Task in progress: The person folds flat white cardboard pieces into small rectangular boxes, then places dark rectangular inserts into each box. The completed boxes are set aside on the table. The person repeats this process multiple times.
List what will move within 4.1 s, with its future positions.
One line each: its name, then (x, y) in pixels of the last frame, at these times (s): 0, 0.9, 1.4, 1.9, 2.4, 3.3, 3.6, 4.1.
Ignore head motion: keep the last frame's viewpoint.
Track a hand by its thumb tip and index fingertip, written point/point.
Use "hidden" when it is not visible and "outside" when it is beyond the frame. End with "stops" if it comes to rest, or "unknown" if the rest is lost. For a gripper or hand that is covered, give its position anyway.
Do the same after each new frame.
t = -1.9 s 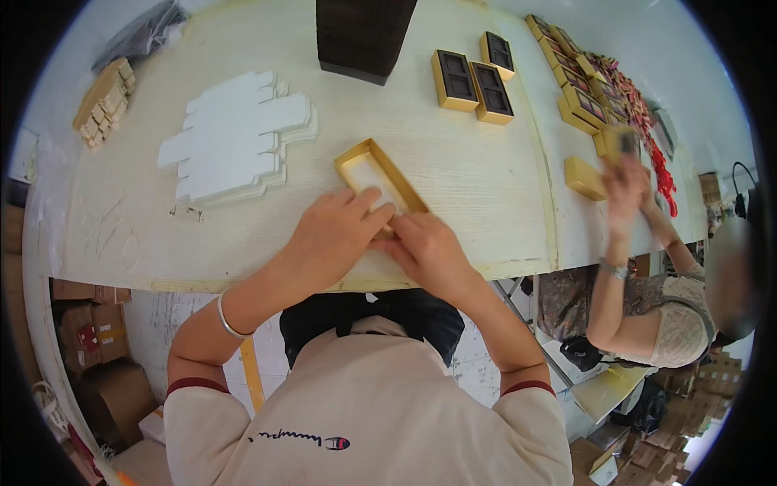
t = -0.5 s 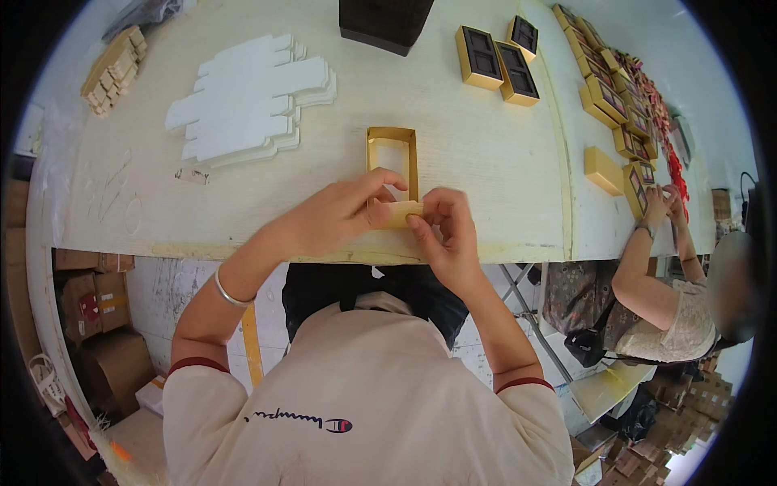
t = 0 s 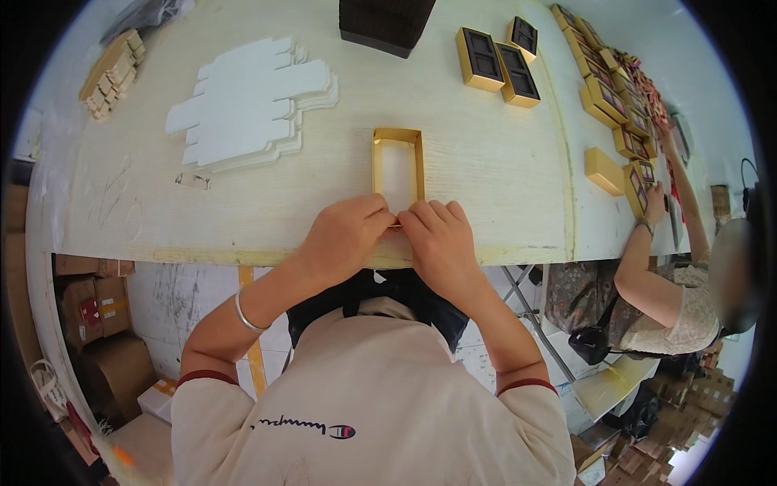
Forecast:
gold cardboard box: (398, 174) (409, 134) (416, 124) (410, 140) (392, 141) (397, 139) (398, 138) (546, 121)
dark plastic insert tray: hidden outside (493, 38) (412, 124) (395, 125) (399, 123) (401, 123) (553, 117)
left hand: (388, 232)/(386, 223) (387, 157)/(394, 111) (389, 154)/(391, 87) (384, 155)/(393, 103) (366, 149)/(382, 92) (383, 153)/(394, 95) (385, 152)/(402, 97) (324, 146)/(314, 97)
right hand: (410, 235)/(402, 217) outside (527, 46)/(511, 34) (434, 110)/(433, 99) (430, 148)/(422, 122) (428, 168)/(425, 123) (414, 173)/(415, 119) (556, 147)/(560, 118)

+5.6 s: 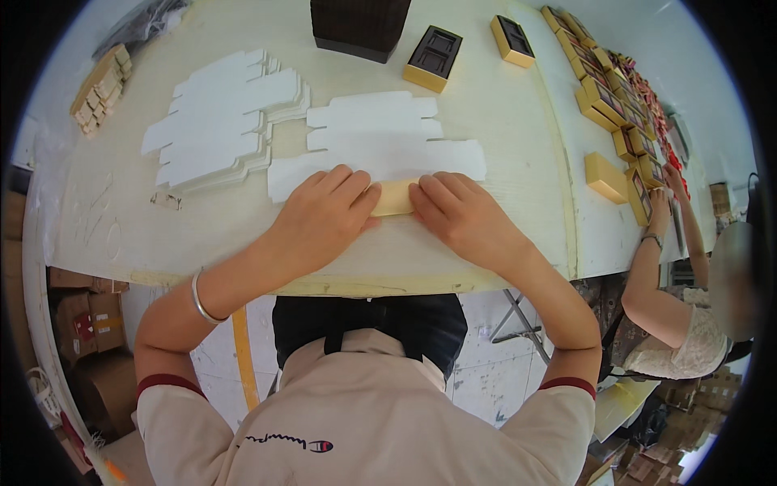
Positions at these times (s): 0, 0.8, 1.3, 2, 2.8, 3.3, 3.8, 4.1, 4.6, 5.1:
white and gold folding cardboard box: (376, 156) (436, 185) (398, 210) (411, 195) (398, 179) (408, 172) (411, 166) (390, 191) (396, 181) (396, 173)
left hand: (369, 217)/(377, 192) (391, 226)/(402, 190) (365, 165)/(386, 170) (386, 192)/(391, 185) (367, 150)/(384, 117) (373, 209)/(404, 190) (402, 217)/(410, 202) (380, 246)/(378, 240) (398, 237)/(398, 210) (387, 235)/(390, 224)
right hand: (430, 215)/(421, 195) (413, 204)/(399, 207) (439, 271)/(432, 245) (428, 241)/(421, 219) (446, 196)/(443, 196) (422, 225)/(420, 213) (415, 222)/(415, 191) (415, 286)/(393, 250) (411, 230)/(421, 207) (421, 238)/(412, 223)

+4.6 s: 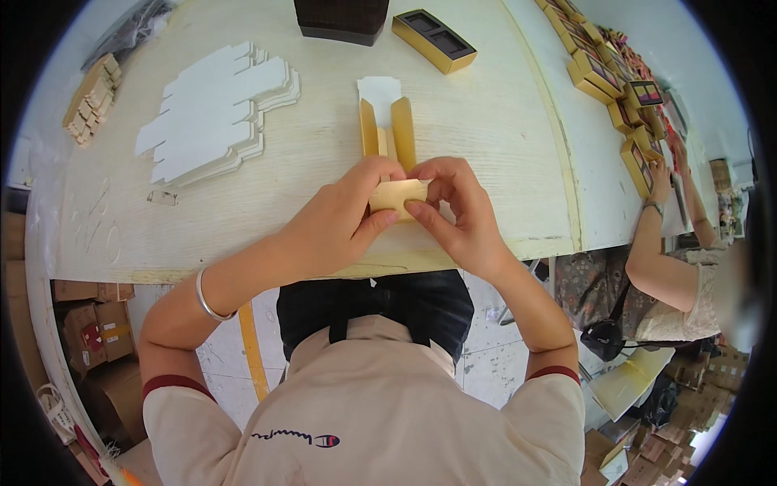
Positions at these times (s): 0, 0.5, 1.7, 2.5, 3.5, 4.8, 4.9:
white and gold folding cardboard box: (390, 156) (390, 149) (383, 125) (362, 108) (378, 110) (390, 130) (385, 127)
left hand: (396, 214)/(394, 187) (386, 214)/(387, 202) (370, 173)/(369, 154) (365, 152)/(364, 144) (379, 166)/(371, 156) (392, 185)/(374, 173) (386, 190)/(357, 175)
right hand: (410, 207)/(418, 182) (421, 215)/(409, 200) (416, 167)/(413, 153) (405, 164)/(380, 137) (391, 167)/(393, 157) (386, 95)/(389, 95) (387, 55)/(395, 56)

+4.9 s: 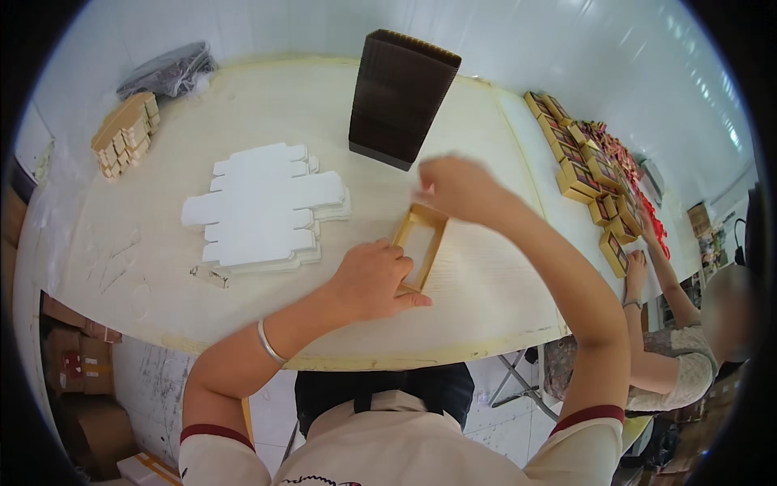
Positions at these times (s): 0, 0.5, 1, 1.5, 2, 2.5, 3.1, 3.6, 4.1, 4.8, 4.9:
white and gold folding cardboard box: (419, 247) (422, 247) (418, 241) (427, 260) (411, 257) (413, 259) (426, 266) (516, 211) stops
dark plastic insert tray: (414, 44) (417, 38) (479, 215) (435, 240) (413, 242) (420, 245) (437, 256) (526, 206) (527, 215) stops
white and gold folding cardboard box: (260, 204) (260, 204) (260, 204) (260, 204) (260, 204) (260, 204) (260, 204) (260, 204) (264, 199) (403, 277) (409, 263)
left hand: (416, 299)/(392, 285) (408, 275)/(416, 228) (399, 267)/(403, 204) (401, 271)/(412, 217) (377, 272)/(396, 206) (399, 275)/(404, 210) (416, 283)/(418, 219) unknown
right hand: (426, 185)/(431, 185) (446, 59)/(447, 57) (512, 172)/(499, 174) (459, 192)/(455, 204) (429, 264)/(422, 228) (433, 273)/(424, 238) (422, 284)/(437, 231) (531, 229)/(534, 197) (477, 209)/(473, 183) (520, 194)/(528, 171) (511, 237)/(516, 217)

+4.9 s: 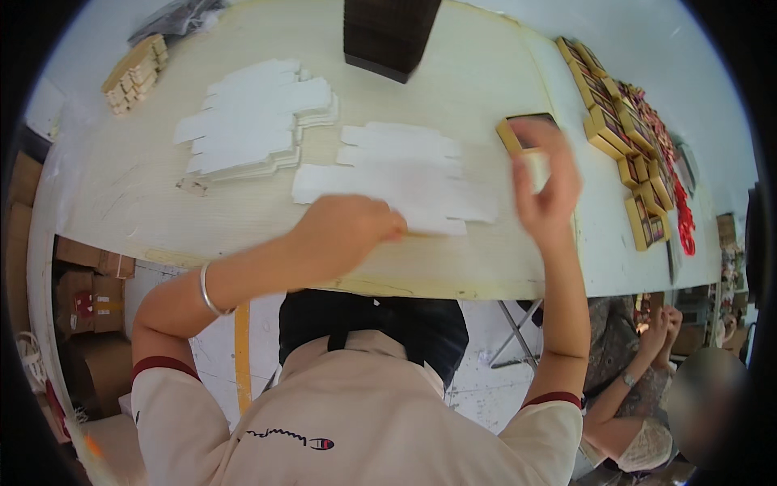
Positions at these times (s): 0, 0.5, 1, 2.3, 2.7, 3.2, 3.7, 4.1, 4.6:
white and gold folding cardboard box: (396, 180) (399, 175) (400, 170) (387, 214) (402, 198) (393, 200) (392, 187) (392, 180) (396, 176)
left hand: (386, 239)/(391, 225) (383, 232)/(383, 206) (375, 208)/(375, 198) (376, 187)/(380, 193) (384, 228)/(382, 207) (385, 226)/(375, 207) (379, 241)/(388, 211) (389, 229)/(380, 220) (391, 237)/(394, 213)
right hand: (509, 152)/(515, 125) (437, 226)/(431, 206) (428, 214)/(424, 201) (423, 241)/(417, 223) (421, 230)/(414, 221) (400, 238)/(397, 217) (402, 231)/(408, 222) (423, 237)/(410, 214) (413, 236)/(410, 216)

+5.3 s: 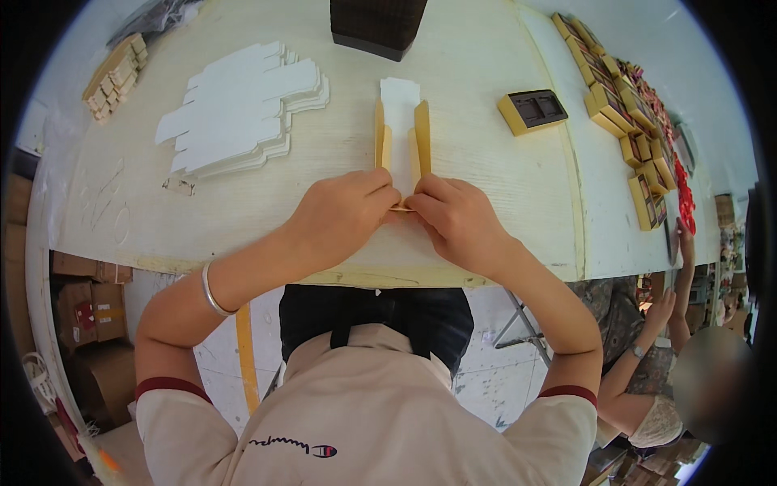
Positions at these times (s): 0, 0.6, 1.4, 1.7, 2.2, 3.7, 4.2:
white and gold folding cardboard box: (402, 153) (383, 130) (382, 117) (377, 116) (387, 118) (403, 143) (397, 144)
dark plastic insert tray: hidden hidden hidden hidden hidden outside (453, 140)
left hand: (392, 219)/(387, 209) (389, 184)/(393, 151) (383, 153)/(384, 144) (382, 146)/(382, 139) (393, 148)/(393, 127) (374, 173)/(389, 100) (375, 170)/(389, 95)
right hand: (417, 221)/(414, 209) (422, 180)/(406, 165) (424, 171)/(413, 144) (413, 185)/(391, 153) (407, 157)/(408, 131) outside (471, 125)/(466, 127)

